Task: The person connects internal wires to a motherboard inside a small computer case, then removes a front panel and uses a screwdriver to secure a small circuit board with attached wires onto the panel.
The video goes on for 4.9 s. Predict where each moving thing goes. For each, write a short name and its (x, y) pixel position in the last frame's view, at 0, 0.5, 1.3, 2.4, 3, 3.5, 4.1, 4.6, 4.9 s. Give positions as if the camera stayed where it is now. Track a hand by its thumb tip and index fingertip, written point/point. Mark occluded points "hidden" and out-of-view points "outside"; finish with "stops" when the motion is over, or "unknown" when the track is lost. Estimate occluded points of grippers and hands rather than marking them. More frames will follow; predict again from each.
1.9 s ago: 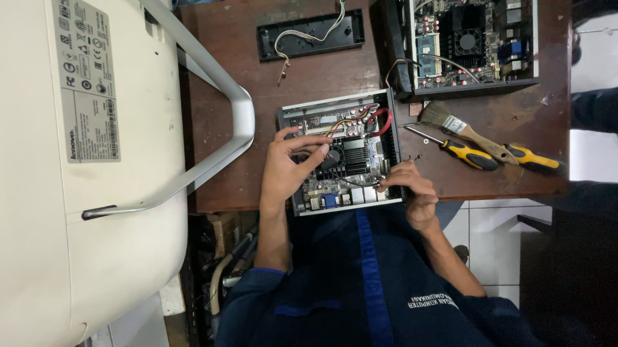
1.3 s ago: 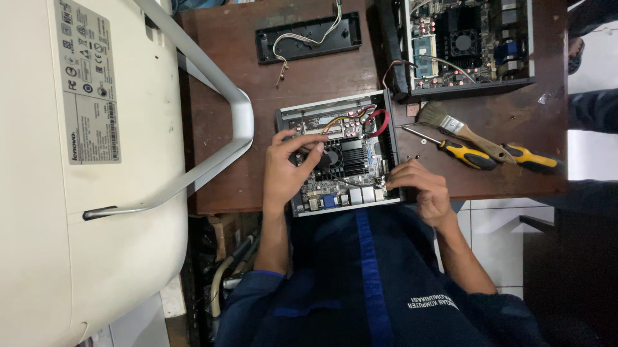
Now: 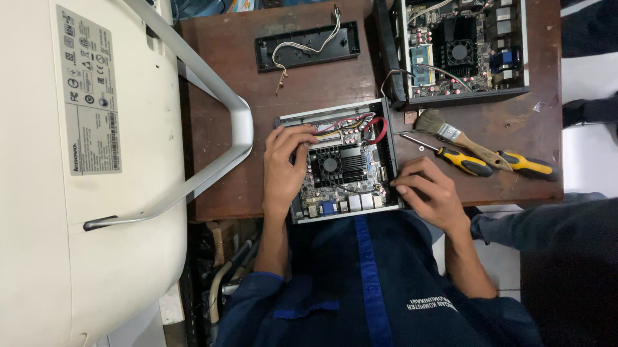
multicolored power cable with black connector: (336, 128) (335, 152) (338, 152) (342, 149) (341, 148) (340, 147) (342, 147) (347, 153) (351, 158)
left hand: (305, 139)/(318, 142) (295, 138)/(304, 141) (316, 153)/(327, 143) (313, 163)/(324, 156) (313, 156)/(324, 157) (313, 156)/(319, 156) (314, 158)/(323, 151) (321, 169)/(336, 154) (329, 180)/(336, 168)
right hand: (397, 184)/(395, 187) (395, 181)/(387, 184) (397, 179)/(387, 184) (399, 181)/(389, 187) (400, 179)/(389, 186) (399, 180)/(389, 187) (426, 188)/(391, 176) (423, 186)/(391, 175) (429, 187)/(391, 175)

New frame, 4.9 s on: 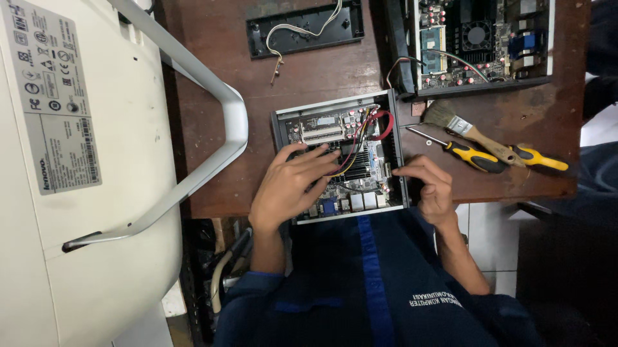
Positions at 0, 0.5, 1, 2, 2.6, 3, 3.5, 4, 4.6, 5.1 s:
small open computer case with red cable: (340, 157) (340, 157) (340, 157) (340, 157) (340, 157) (340, 157) (340, 157) (340, 157) (344, 161) (360, 165)
multicolored power cable with black connector: (352, 154) (354, 161) (365, 171) (367, 171) (369, 167) (378, 173) (374, 171) (399, 224) stops
left hand: (329, 178)/(337, 165) (323, 180)/(332, 173) (354, 188)/(361, 178) (340, 174)/(356, 172) (349, 180)/(365, 171) (360, 185)/(369, 169) (346, 177)/(356, 162) (300, 180)/(276, 151) (305, 195)/(274, 157) (287, 223)/(271, 185)
right hand: (435, 186)/(394, 171) (443, 192)/(394, 169) (442, 193)/(393, 169) (445, 197)/(392, 169) (447, 195)/(393, 170) (444, 194)/(392, 168) (392, 183)/(403, 158) (390, 182)/(395, 161) (401, 189)/(398, 161) (407, 193)/(409, 177)

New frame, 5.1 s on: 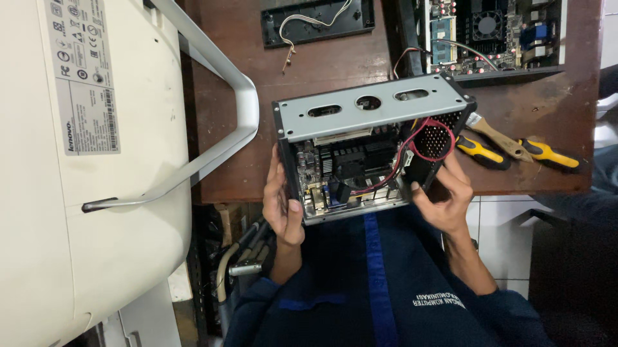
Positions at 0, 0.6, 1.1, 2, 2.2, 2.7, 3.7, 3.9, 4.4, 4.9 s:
small open computer case with red cable: (367, 149) (376, 156) (379, 157) (373, 151) (373, 151) (374, 150) (365, 152) (364, 152) (360, 154) (358, 156)
left hand: (292, 202)/(279, 164) (318, 224)/(302, 183) (310, 218)/(307, 183) (298, 196)/(285, 151) (301, 188)/(286, 147) (300, 174)/(285, 141) (301, 166)/(288, 133) (301, 167)/(284, 134) (304, 183)/(279, 154) (307, 185)/(281, 152)
right hand: (415, 182)/(416, 164) (413, 180)/(416, 176) (414, 178)/(416, 171) (417, 185)/(421, 171) (415, 186)/(420, 168) (419, 192)/(430, 165) (418, 195)/(432, 163) (417, 193)/(429, 161) (418, 183)/(420, 155) (416, 176)/(415, 153)

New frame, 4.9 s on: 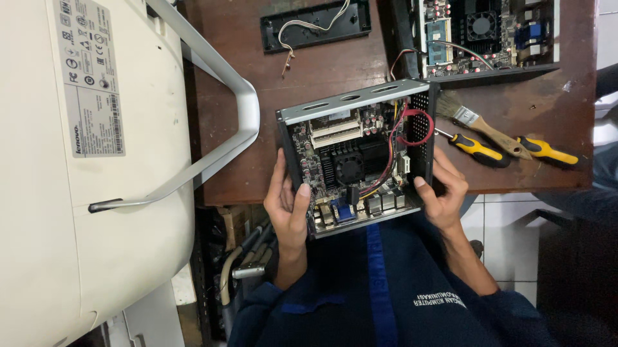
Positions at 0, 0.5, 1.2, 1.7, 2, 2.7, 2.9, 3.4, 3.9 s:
small open computer case with red cable: (356, 156) (354, 155) (352, 154) (348, 153) stops
left hand: (307, 186)/(282, 154) (310, 182)/(284, 146) (313, 175)/(284, 140) (306, 168)/(283, 137) stops
right hand: (415, 176)/(414, 154) (414, 171)/(410, 153) (408, 172)/(407, 149) (402, 173)/(404, 146) (401, 173)/(401, 147) (397, 169)/(397, 145) (399, 172)/(400, 148) (383, 66)/(374, 39) unknown

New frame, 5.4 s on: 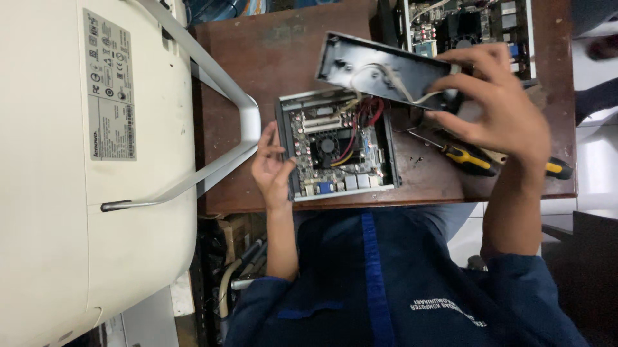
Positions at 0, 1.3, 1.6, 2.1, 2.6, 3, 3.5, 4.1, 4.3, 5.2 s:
small open computer case with red cable: (337, 143) (324, 70) stops
black plastic front panel: (388, 73) (386, 191) (361, 179) (352, 173) stops
small circuit board with white wires: (346, 105) (352, 224) (335, 212) (322, 212) (317, 204) (310, 207) (323, 201) (351, 201) (350, 195) (346, 186)
left hand: (293, 157)/(284, 155) (277, 81)/(273, 69) (279, 78)/(281, 61) (336, 215)/(325, 196) (316, 204)/(318, 203) (302, 209)/(307, 210) (317, 203)/(319, 199) (351, 205)/(349, 192) (348, 199)/(346, 184) (351, 194)/(339, 187)
right hand: (430, 118)/(435, 93) (421, 217)/(420, 199) (397, 202)/(394, 187) (383, 194)/(380, 178) (390, 183)/(386, 164) (390, 204)/(380, 198) (398, 223)/(380, 210) (430, 207)/(411, 210) (435, 198)/(415, 196) (393, 175)/(390, 155)

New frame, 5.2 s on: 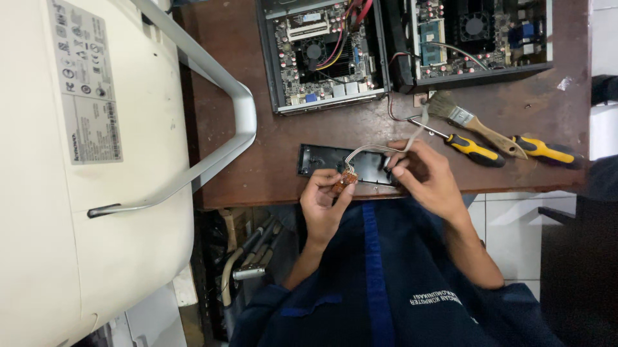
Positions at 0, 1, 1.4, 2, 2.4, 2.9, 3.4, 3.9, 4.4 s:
small circuit board with white wires: (346, 179) (351, 191) (349, 204) (346, 174) (347, 171) (348, 166) (348, 160) stops
left hand: (351, 187)/(339, 181) (349, 196)/(348, 177) (343, 199)/(359, 185) (342, 164)/(357, 159) (345, 161)/(359, 156) (346, 158)/(357, 152) (342, 154)/(349, 146) (345, 157)/(349, 150) (348, 167)/(346, 149)
right hand: (394, 167)/(391, 146) (391, 189)/(394, 188) (384, 220)/(385, 202) (355, 194)/(355, 189) (356, 190)/(355, 178) (356, 190)/(353, 177) (355, 183)/(354, 168) (354, 177)/(353, 167) (356, 176)/(355, 173)

